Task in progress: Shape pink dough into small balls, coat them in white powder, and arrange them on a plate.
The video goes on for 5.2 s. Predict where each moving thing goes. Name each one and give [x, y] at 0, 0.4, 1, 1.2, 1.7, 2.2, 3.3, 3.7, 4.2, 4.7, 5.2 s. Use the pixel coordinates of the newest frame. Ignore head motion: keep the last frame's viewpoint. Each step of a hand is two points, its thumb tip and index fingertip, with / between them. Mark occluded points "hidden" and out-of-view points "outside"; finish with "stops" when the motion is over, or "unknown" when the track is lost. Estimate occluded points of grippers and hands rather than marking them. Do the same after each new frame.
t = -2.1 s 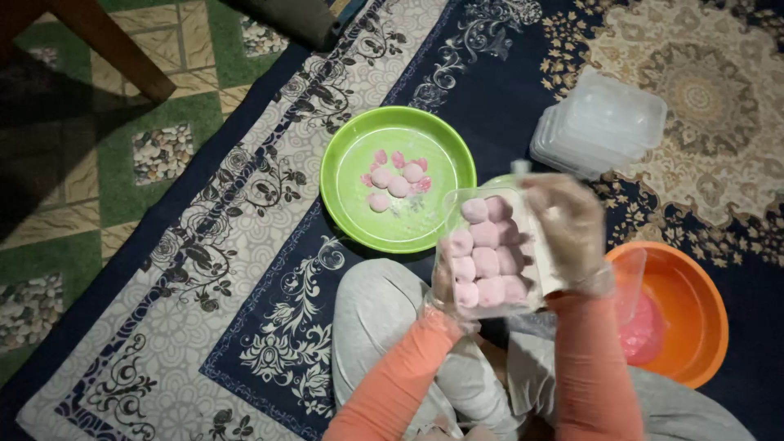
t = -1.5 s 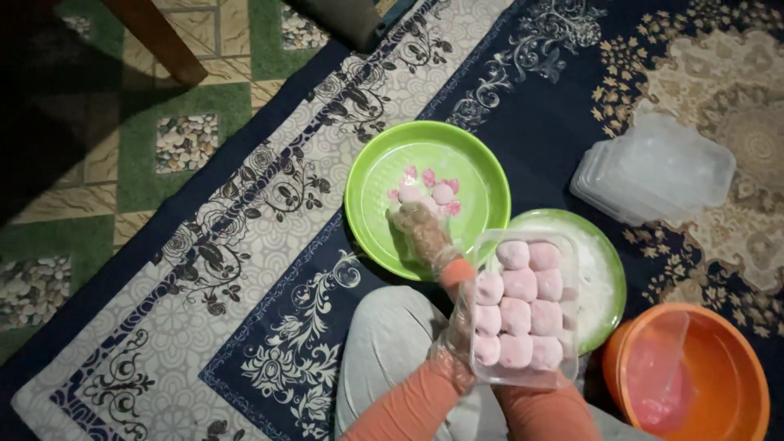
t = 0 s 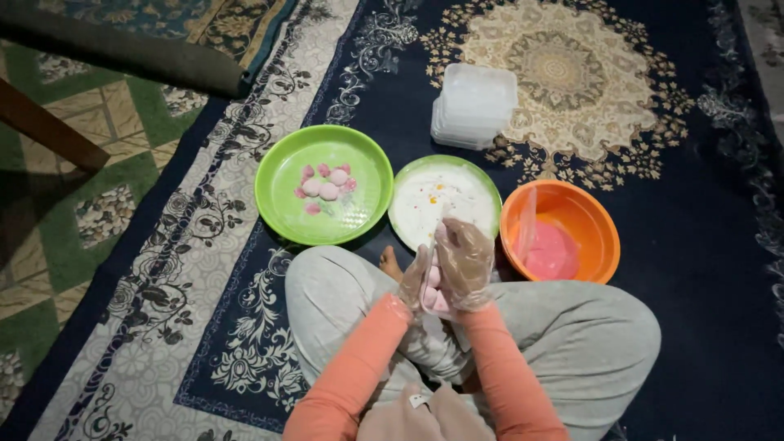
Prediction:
clear plastic container of pink balls: [446, 279] [452, 274] [447, 275] [451, 268] [447, 257] [445, 253] [447, 243] [442, 246] [454, 254] [451, 254] [469, 275]
clear plastic lid: [527, 223] [527, 223] [527, 223] [527, 223] [539, 218] [539, 220] [443, 239] [441, 241] [454, 250] [450, 250] [468, 272]
powdered pink dough ball: hidden hidden hidden [444, 236] [430, 230] [424, 228] hidden hidden hidden hidden hidden
left hand: [417, 243]/[420, 268] [410, 245]/[402, 253] [382, 235]/[384, 253] [411, 243]/[434, 249] [408, 248]/[393, 250] [403, 249]/[413, 246] [399, 240]/[399, 251] [400, 233]/[413, 235] [424, 233]/[438, 224] [409, 254]/[392, 254] [454, 254]/[454, 247]
right hand: [440, 226]/[448, 213] [450, 231]/[453, 225] [435, 237]/[442, 234] [462, 216]/[467, 210] [542, 229]/[551, 225] [542, 236]/[548, 243] [423, 295]/[423, 268] [430, 297]/[436, 264] [472, 252]/[472, 257] [472, 264]/[475, 252] [469, 228]/[471, 217]

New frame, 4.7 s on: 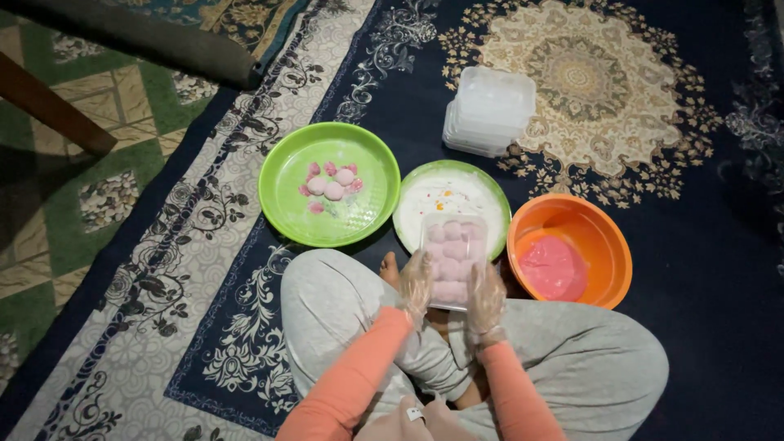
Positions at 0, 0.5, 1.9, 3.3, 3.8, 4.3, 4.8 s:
clear plastic container of pink balls: [452, 263] [467, 288] [492, 162] [596, 103] [546, 171] [537, 173] [537, 173]
clear plastic lid: [452, 260] [467, 285] [492, 160] [597, 100] [546, 168] [538, 170] [538, 170]
left hand: [411, 260]/[393, 259] [453, 265]/[454, 258] [406, 195]/[422, 191] [418, 190]/[428, 192] [419, 193]/[429, 195] [420, 189]/[439, 201] [427, 204]/[424, 202]
right hand: [472, 276]/[476, 264] [471, 240]/[474, 228] [529, 163]/[524, 163] [578, 127]/[588, 126] [575, 197]/[582, 197] [591, 164]/[593, 171] [536, 227]/[540, 214]

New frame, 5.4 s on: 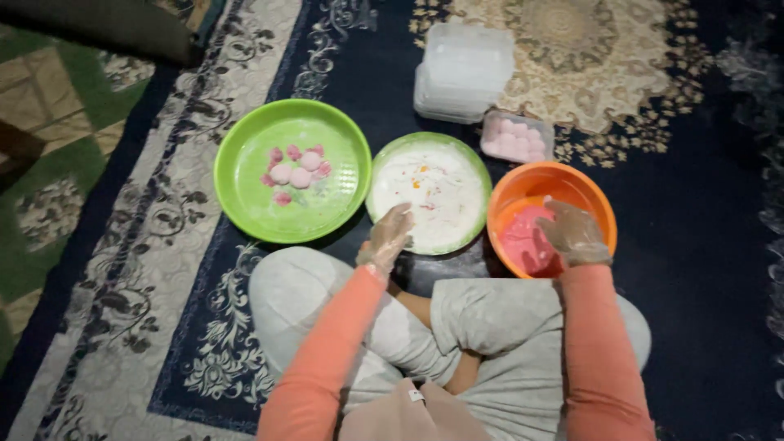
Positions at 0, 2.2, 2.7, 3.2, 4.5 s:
piece of bright pink dough: hidden hidden hidden [548, 238] [540, 219]
left hand: [412, 217]/[409, 204] [464, 246]/[493, 234] [500, 259]/[511, 230] [519, 223]/[554, 224] [548, 226]/[536, 214]
right hand: [540, 220]/[546, 203] [517, 244]/[518, 246] [551, 247]/[546, 249] [558, 228]/[550, 217] [558, 212]/[557, 196]

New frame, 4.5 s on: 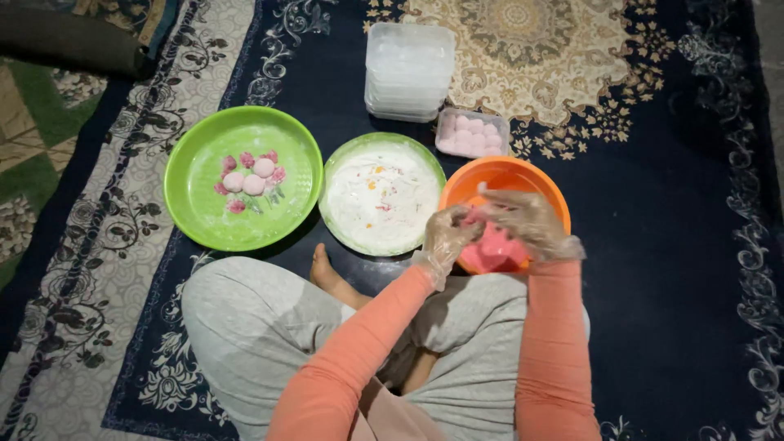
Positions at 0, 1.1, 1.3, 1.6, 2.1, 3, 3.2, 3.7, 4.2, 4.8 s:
piece of bright pink dough: [472, 218] [419, 254] [448, 259] [450, 256] [445, 244] [403, 231] [403, 237] [388, 239] [382, 243] [396, 226]
left hand: [484, 224]/[474, 212] [416, 243]/[425, 237] [447, 250]/[455, 245] [450, 248]/[457, 244] [443, 238]/[440, 249] [406, 229]/[402, 208] [406, 236]/[388, 200] [388, 244]/[389, 231] [387, 243]/[387, 245] [377, 240]/[381, 241]
right hand: [478, 210]/[482, 193] [470, 235]/[469, 229] [461, 238]/[462, 233] [467, 235]/[471, 232] [467, 229]/[463, 209] [435, 202]/[413, 194] [411, 226]/[408, 217] [380, 247]/[379, 228] [379, 229]/[378, 233] [419, 208]/[419, 218]

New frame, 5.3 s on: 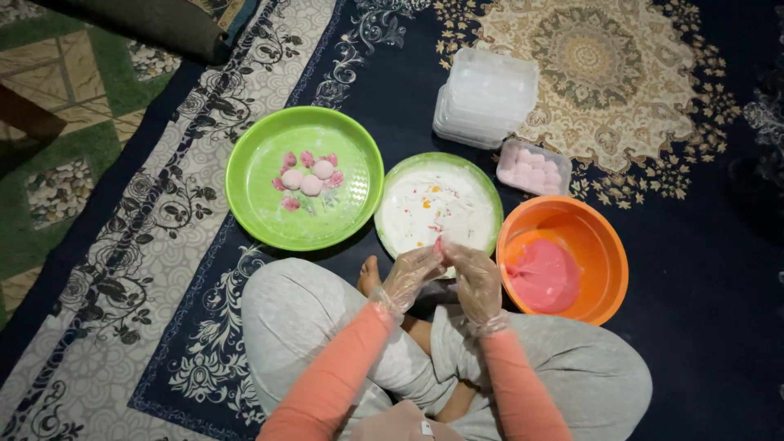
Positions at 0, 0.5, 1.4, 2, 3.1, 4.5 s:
piece of bright pink dough: [440, 247] [451, 264] [465, 265] [439, 257] [463, 271] [449, 273]
left hand: [444, 255]/[448, 249] [448, 264]/[450, 262] [452, 274]/[457, 276] [442, 256]/[444, 260] [453, 277]/[448, 290] [452, 265]/[452, 282]
right hand: [452, 262]/[445, 248] [443, 264]/[450, 250] [485, 249]/[484, 253] [450, 269]/[444, 257] [483, 251]/[483, 253] [444, 282]/[447, 268]

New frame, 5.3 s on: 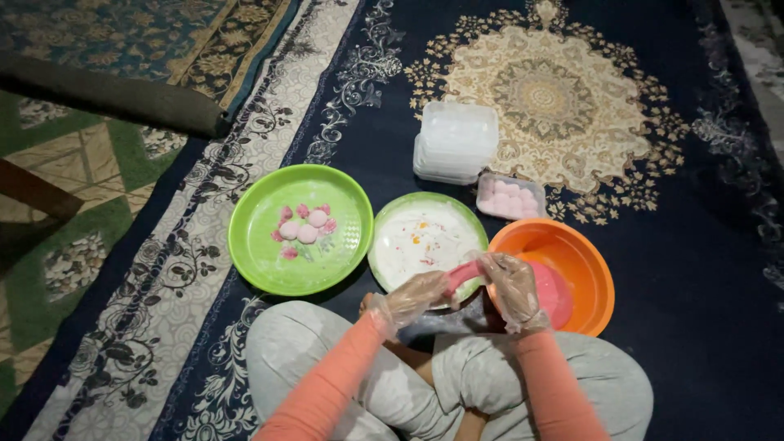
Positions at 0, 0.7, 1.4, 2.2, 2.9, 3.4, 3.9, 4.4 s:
piece of bright pink dough: [464, 273] [452, 271] [444, 272] [451, 280] [458, 275] [437, 270] [446, 280] [455, 281]
left hand: [450, 278]/[451, 289] [441, 271]/[442, 269] [451, 278]/[445, 269] [441, 285]/[446, 284] [439, 286]/[442, 288] [439, 269]/[441, 269] [447, 284]/[447, 284] [448, 283]/[447, 293]
right hand: [484, 258]/[481, 260] [465, 263]/[474, 258] [442, 279]/[461, 256] [462, 266]/[463, 274] [480, 257]/[483, 268] [449, 282]/[448, 264] [436, 284]/[442, 266] [472, 260]/[472, 265]

